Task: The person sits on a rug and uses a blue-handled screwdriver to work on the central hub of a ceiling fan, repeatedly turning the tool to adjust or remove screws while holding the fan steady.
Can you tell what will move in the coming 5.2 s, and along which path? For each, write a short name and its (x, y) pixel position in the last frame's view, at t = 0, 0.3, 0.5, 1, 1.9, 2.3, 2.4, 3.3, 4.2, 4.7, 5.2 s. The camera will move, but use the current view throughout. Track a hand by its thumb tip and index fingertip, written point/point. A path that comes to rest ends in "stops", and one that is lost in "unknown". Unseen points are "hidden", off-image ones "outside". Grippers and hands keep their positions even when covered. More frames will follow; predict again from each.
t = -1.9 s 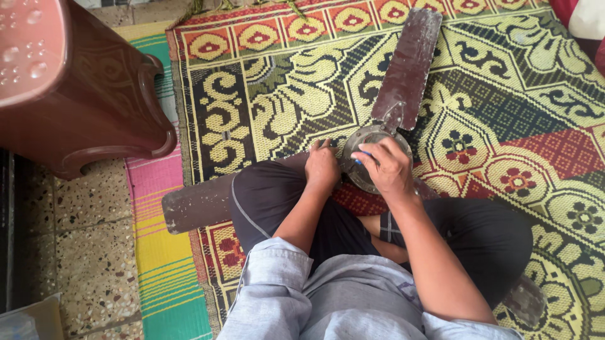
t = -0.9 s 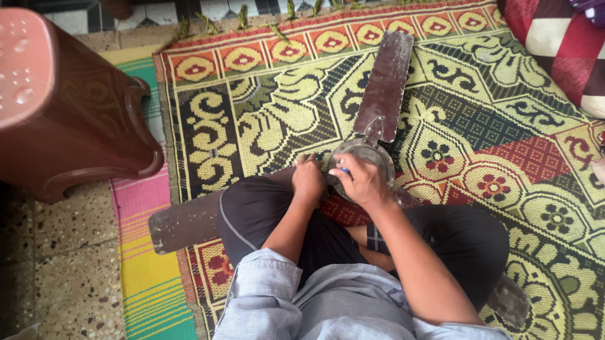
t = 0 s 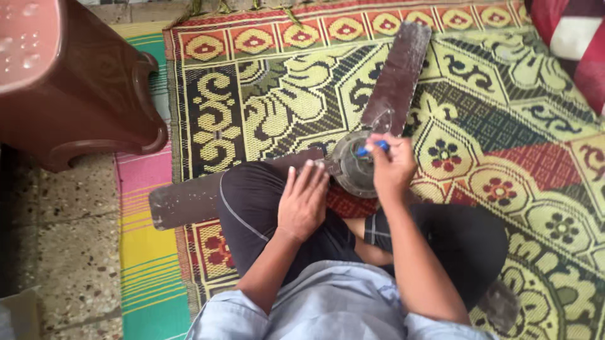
blue-handled screwdriver: (371, 148) (374, 140) (375, 140) (362, 141) (357, 142) (358, 143) (359, 143) (353, 136) (347, 139) stops
left hand: (322, 192)/(325, 172) (314, 181)/(312, 160) (318, 176)/(310, 159) (321, 179)/(318, 160) stops
right hand: (371, 143)/(385, 137) (373, 141)/(381, 128) (375, 133)/(382, 117) (367, 137)/(365, 128) (359, 138)/(357, 133) (359, 138)/(358, 133) (359, 138)/(359, 133) (340, 140)/(348, 125) (349, 137)/(347, 123) stops

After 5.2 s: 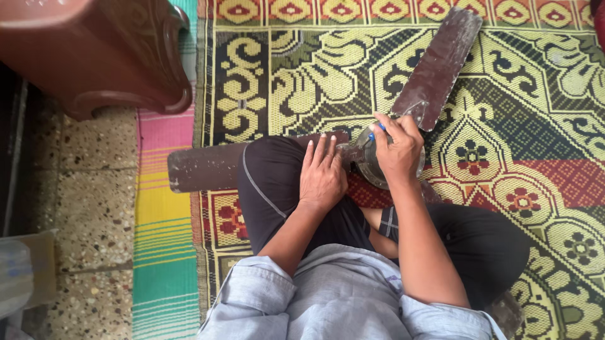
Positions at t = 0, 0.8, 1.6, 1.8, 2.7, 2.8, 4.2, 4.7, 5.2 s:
blue-handled screwdriver: (375, 132) (371, 135) (371, 131) (370, 129) (366, 136) (371, 134) (371, 140) (365, 140) (362, 138)
left hand: (339, 167)/(338, 148) (364, 141)/(362, 129) (363, 141)/(362, 129) (362, 140)/(362, 131) (366, 144)/(364, 137) (368, 145)/(368, 133) (368, 148)/(371, 138) (360, 144)/(365, 138) (356, 140)/(358, 137)
right hand: (373, 127)/(377, 113) (378, 140)/(373, 120) (363, 135)/(376, 126) (371, 135)/(378, 123) (377, 142)/(375, 127) (374, 139)/(378, 130) (369, 143)/(380, 139) (366, 145)/(370, 135) (369, 138)/(367, 123)

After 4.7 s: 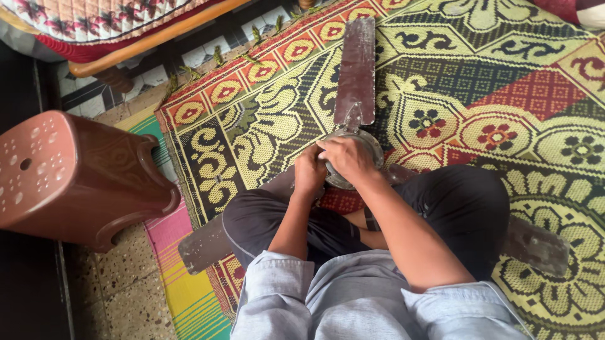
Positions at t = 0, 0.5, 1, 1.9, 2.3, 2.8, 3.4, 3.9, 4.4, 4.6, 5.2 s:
blue-handled screwdriver: (321, 151) (318, 151) (316, 149) (328, 148) (333, 158) (331, 156) (329, 160) (329, 159) (330, 159) (330, 159) (324, 157)
left hand: (321, 156)/(323, 149) (317, 155)/(318, 151) (314, 155)/(314, 150) (317, 168)/(311, 154) (310, 173)/(306, 156) (310, 165)/(304, 155) (314, 162)/(307, 152) (314, 161)/(307, 152) (313, 160)/(307, 152) (322, 163)/(319, 152) (331, 164)/(330, 154)
right hand: (322, 154)/(321, 145) (319, 149)/(311, 139) (312, 156)/(318, 144) (328, 143)/(330, 131) (333, 153)/(333, 138) (330, 153)/(329, 139) (327, 157)/(330, 146) (327, 159)/(327, 147) (327, 159)/(329, 147) (327, 159)/(329, 145) (322, 155)/(315, 147)

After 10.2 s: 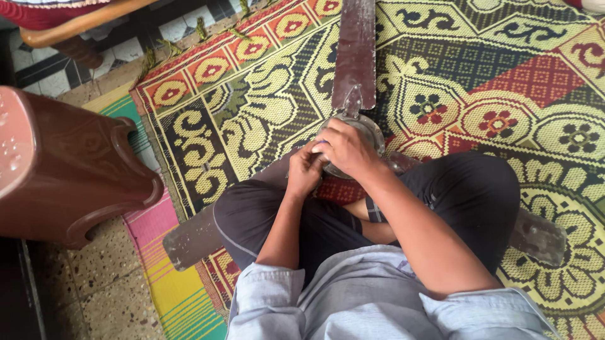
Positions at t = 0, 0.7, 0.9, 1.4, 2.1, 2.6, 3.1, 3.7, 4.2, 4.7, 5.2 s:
left hand: (326, 157)/(325, 143) (324, 153)/(323, 152) (324, 158)/(324, 151) (321, 155)/(326, 149) (318, 155)/(325, 146) (315, 155)/(315, 154) (322, 157)/(324, 152) (320, 155)/(323, 145) (325, 159)/(314, 144) (303, 156)/(282, 135) (319, 163)/(320, 145)
right hand: (319, 143)/(320, 139) (327, 147)/(315, 139) (320, 150)/(315, 141) (322, 154)/(318, 139) (322, 150)/(314, 137) (310, 154)/(314, 140) (320, 151)/(314, 145) (327, 143)/(316, 135) (328, 145)/(319, 137) (321, 153)/(314, 136) (322, 149)/(326, 134)

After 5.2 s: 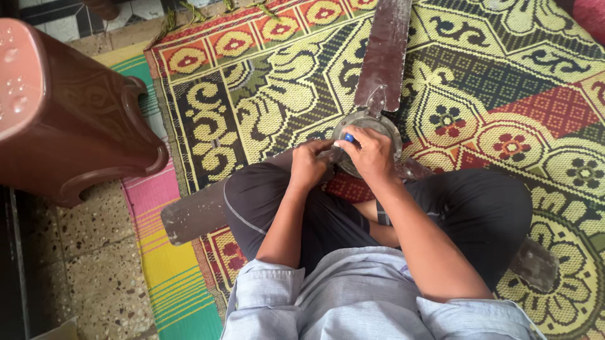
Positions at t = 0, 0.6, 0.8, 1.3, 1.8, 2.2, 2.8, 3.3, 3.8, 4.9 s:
blue-handled screwdriver: (347, 139) (352, 139) (339, 142) (342, 144) (340, 136) (344, 149) (337, 146) (342, 140) (347, 141) (347, 144)
left hand: (329, 157)/(333, 139) (330, 156)/(332, 138) (341, 161)/(338, 139) (348, 152)/(347, 147) (342, 149)/(339, 142) (342, 155)/(346, 147) (339, 152)/(335, 146) (339, 151)/(341, 148) (344, 155)/(345, 142) (345, 152)/(338, 144)
right hand: (338, 142)/(345, 128) (345, 141)/(350, 130) (340, 144)/(337, 134) (343, 140)/(335, 135) (337, 135)/(337, 120) (350, 137)/(337, 130) (338, 148)/(334, 131) (332, 157)/(333, 137) (349, 142)/(340, 132) (338, 144)/(353, 139)

